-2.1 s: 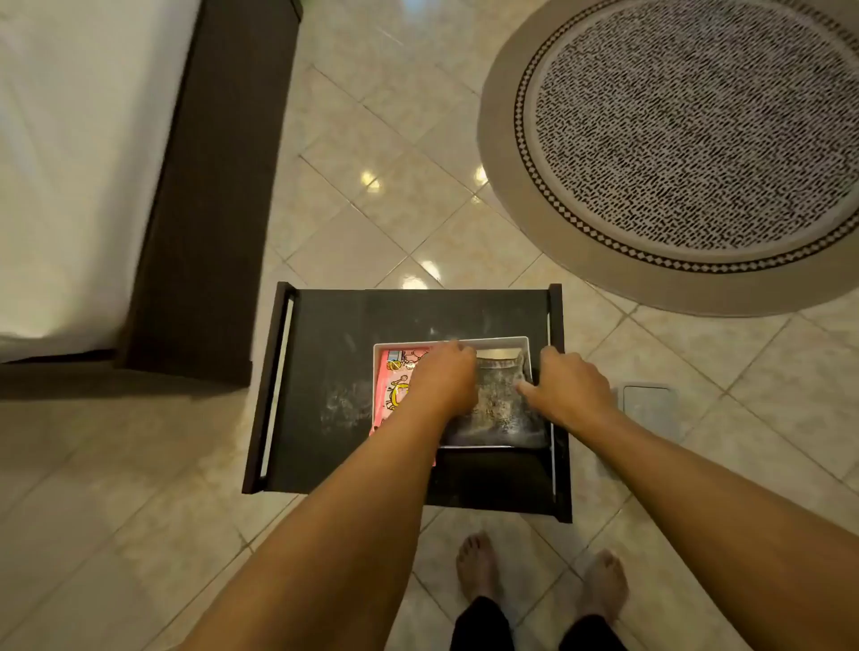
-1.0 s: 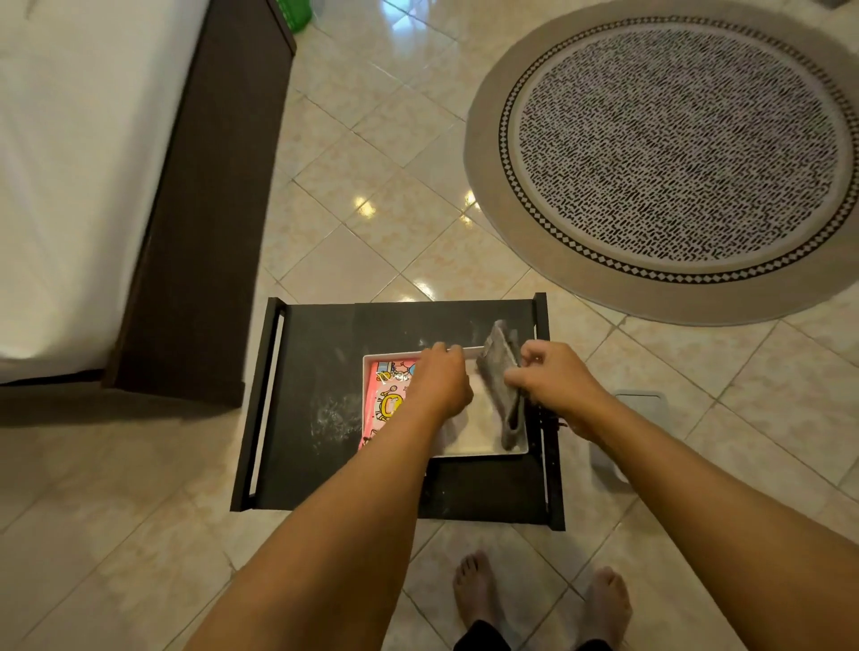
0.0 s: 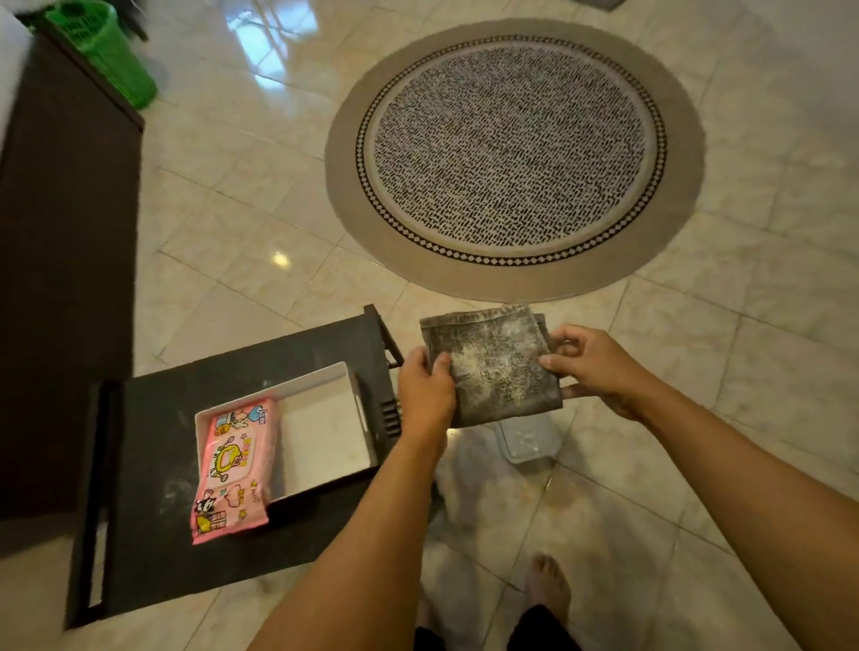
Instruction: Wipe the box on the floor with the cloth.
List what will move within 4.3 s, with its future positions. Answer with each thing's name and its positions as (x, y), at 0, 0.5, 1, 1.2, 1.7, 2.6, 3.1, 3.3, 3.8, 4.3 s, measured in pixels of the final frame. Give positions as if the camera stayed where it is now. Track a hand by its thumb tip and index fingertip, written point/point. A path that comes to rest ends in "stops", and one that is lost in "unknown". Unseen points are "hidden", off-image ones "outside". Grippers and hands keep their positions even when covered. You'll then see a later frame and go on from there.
folded grey cloth: (491, 365) (506, 418) (510, 423) (516, 435) (514, 442) (513, 440) (505, 431) stops
left hand: (440, 354)/(450, 351) (466, 413)/(473, 412) (486, 415)/(457, 400) (527, 433)/(513, 400) (542, 444)/(527, 410) (530, 435)/(523, 407) (525, 424)/(510, 395) (530, 447)/(523, 414) (524, 420)/(520, 392) (528, 433)/(514, 401)
right hand: (541, 361)/(539, 355) (539, 414)/(537, 403) (538, 405)/(533, 379) (538, 417)/(537, 381) (540, 432)/(534, 389) (540, 413)/(529, 388) (534, 404)/(526, 386) stops

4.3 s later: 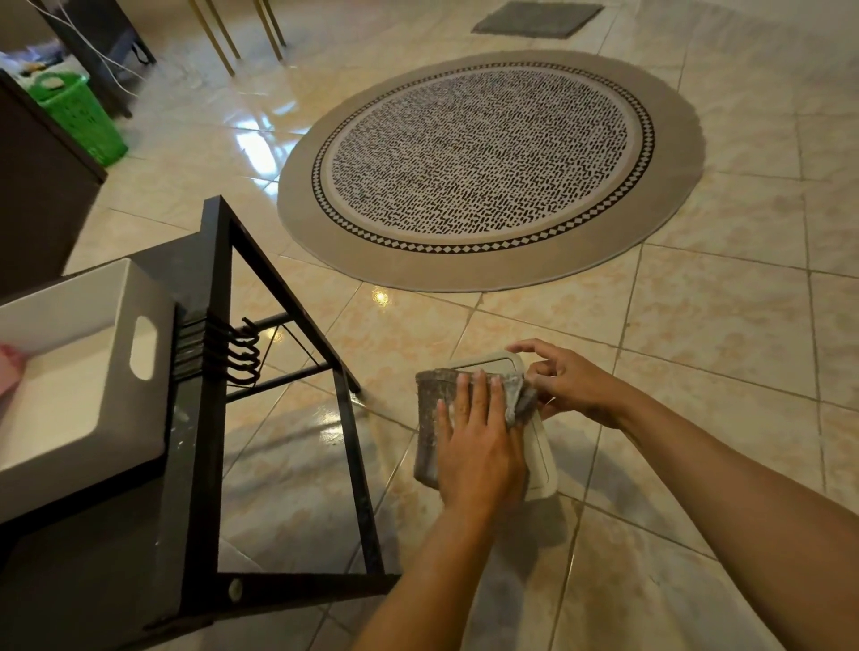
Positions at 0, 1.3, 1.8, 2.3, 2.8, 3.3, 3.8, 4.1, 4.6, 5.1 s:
folded grey cloth: (471, 424) (470, 462) (484, 486) (473, 469) (469, 460) (472, 470) (482, 477) (463, 460) (466, 446) (463, 429)
small white lidded box: (505, 428) (494, 424) (486, 425) (483, 423) stops
left hand: (519, 423)/(491, 372) (507, 474)/(486, 424) (546, 509)/(527, 455) (530, 483)/(517, 429) (511, 483)/(501, 432) (520, 499)/(511, 447) (543, 515)/(534, 456) (503, 478)/(492, 429) (515, 465)/(516, 414) (528, 441)/(509, 386)

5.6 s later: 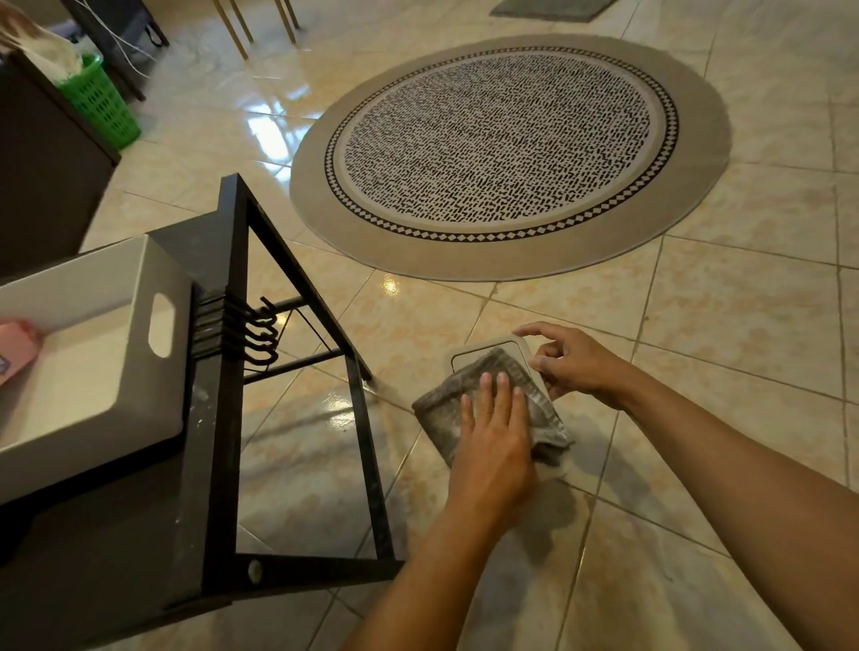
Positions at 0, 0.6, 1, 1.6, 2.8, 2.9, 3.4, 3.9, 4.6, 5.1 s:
folded grey cloth: (489, 411) (471, 393) (469, 396) (483, 422) (477, 411) (473, 407) (457, 406) (452, 405) (442, 405) (447, 418)
small white lidded box: (507, 408) (514, 412) (512, 413) (506, 404) (523, 403) (526, 401) (519, 406) (504, 407) stops
left hand: (547, 437)/(514, 375) (516, 429)/(502, 355) (516, 436)/(501, 356) (544, 447)/(516, 380) (517, 443)/(504, 377) (506, 434)/(497, 369) (506, 438)/(495, 374) (499, 439)/(500, 377) (486, 435)/(482, 374) (497, 448)/(491, 397)
right hand: (531, 359)/(510, 334) (531, 360)/(511, 333) (528, 361)/(511, 331) (537, 360)/(516, 332) (514, 329)/(492, 323) (526, 331)/(504, 318) (557, 373)/(545, 345) (542, 368)/(531, 346) (529, 413)/(525, 347) (537, 368)/(520, 349)

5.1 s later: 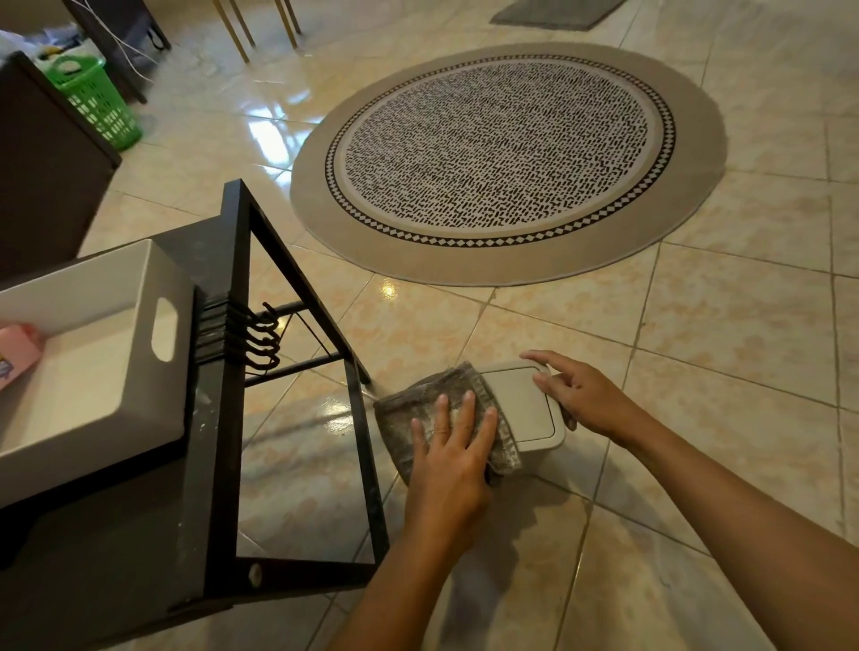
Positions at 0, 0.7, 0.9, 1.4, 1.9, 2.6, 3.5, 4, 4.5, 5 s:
folded grey cloth: (446, 423) (441, 413) (466, 409) (439, 402) (465, 416) (436, 418) (447, 405) stops
small white lidded box: (498, 412) (491, 410) (491, 410) (489, 403) (487, 404) (485, 402) (474, 404) stops
left hand: (496, 453)/(489, 402) (493, 440)/(482, 383) (516, 443)/(511, 384) (490, 430)/(480, 373) (522, 454)/(510, 396) (490, 446)/(478, 396) (493, 434)/(489, 374) (482, 431)/(484, 376) stops
right hand: (535, 374)/(519, 354) (538, 367)/(518, 351) (538, 367)/(517, 350) (535, 364)/(515, 348) (533, 362)/(513, 347) (531, 361)/(513, 344) (522, 374)/(504, 344) (514, 370)/(500, 346) (524, 388)/(504, 346) (514, 415)/(500, 354)

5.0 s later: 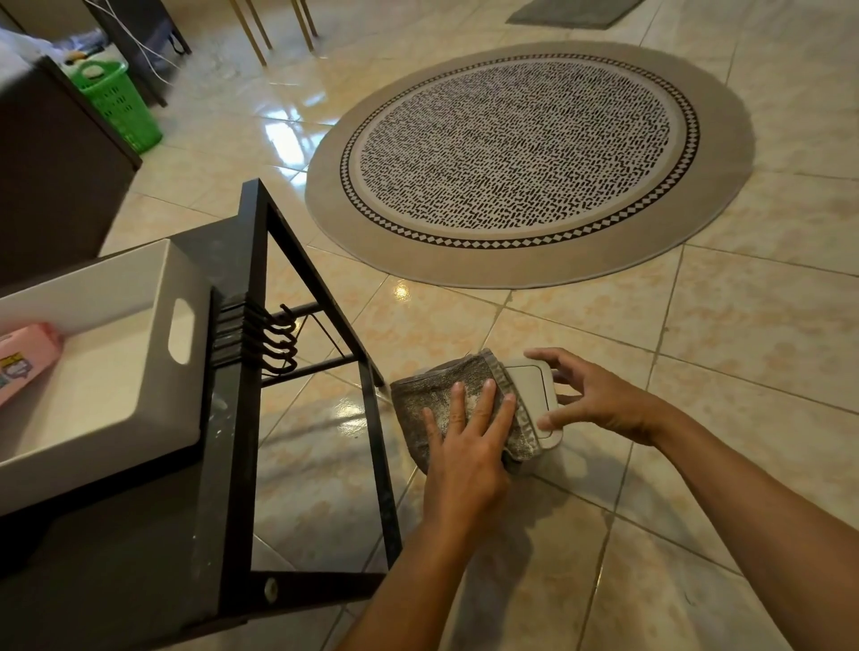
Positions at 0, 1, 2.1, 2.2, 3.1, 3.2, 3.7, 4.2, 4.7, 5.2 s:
folded grey cloth: (463, 409) (462, 410) (443, 418) (451, 419) (452, 403) (457, 419) (501, 411) (456, 397) (456, 419) (453, 415)
left hand: (504, 440)/(507, 385) (508, 439)/(501, 379) (482, 447)/(475, 391) (500, 451)/(490, 395) (497, 432)/(489, 375) (510, 450)/(501, 395) (556, 444)/(547, 385) (507, 422)/(492, 364) (504, 452)/(488, 396) (497, 449)/(488, 393)
right hand: (535, 423)/(520, 360) (541, 368)/(520, 359) (539, 375)/(523, 359) (537, 376)/(520, 357) (546, 369)/(526, 351) (546, 367)/(526, 350) (555, 366)/(532, 351) (557, 365)/(535, 349) stops

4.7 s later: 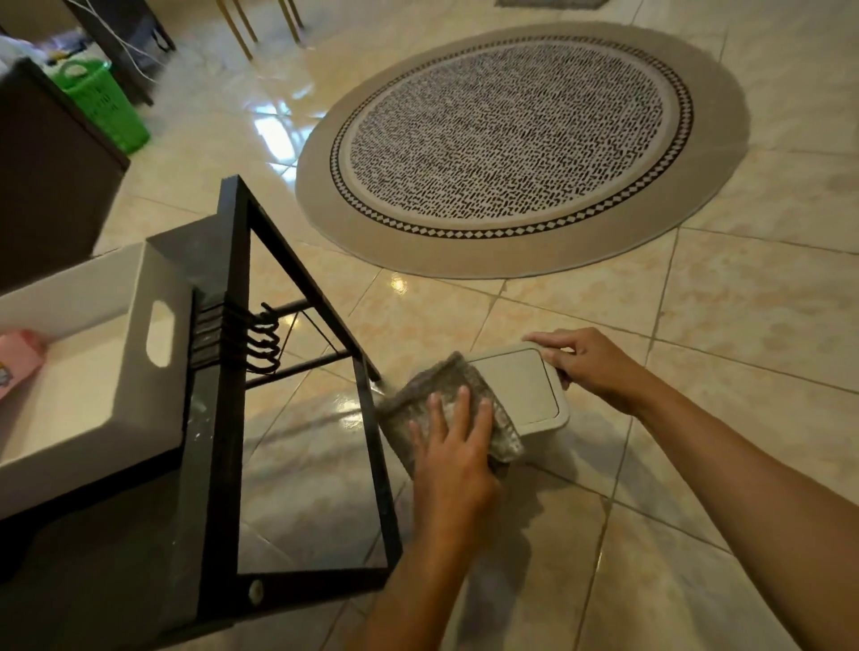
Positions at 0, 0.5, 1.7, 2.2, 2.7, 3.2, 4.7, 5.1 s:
folded grey cloth: (448, 412) (446, 408) (432, 399) (454, 407) (475, 397) (480, 408) (438, 419) (447, 393)
small white lidded box: (499, 396) (500, 395) (491, 393) (499, 393) (520, 387) (515, 404) (498, 391) (495, 414)
left hand: (498, 444)/(480, 388) (491, 441)/(481, 384) (470, 427)/(463, 370) (502, 437)/(494, 376) (527, 428)/(518, 368) (529, 435)/(516, 370) (477, 442)/(466, 379) (488, 431)/(479, 369)
right hand: (545, 350)/(524, 338) (545, 353)/(524, 334) (544, 362)/(523, 335) (543, 353)/(521, 330) (577, 359)/(556, 333) (584, 392)/(573, 364) (568, 377)/(554, 352) (555, 382)/(540, 371)

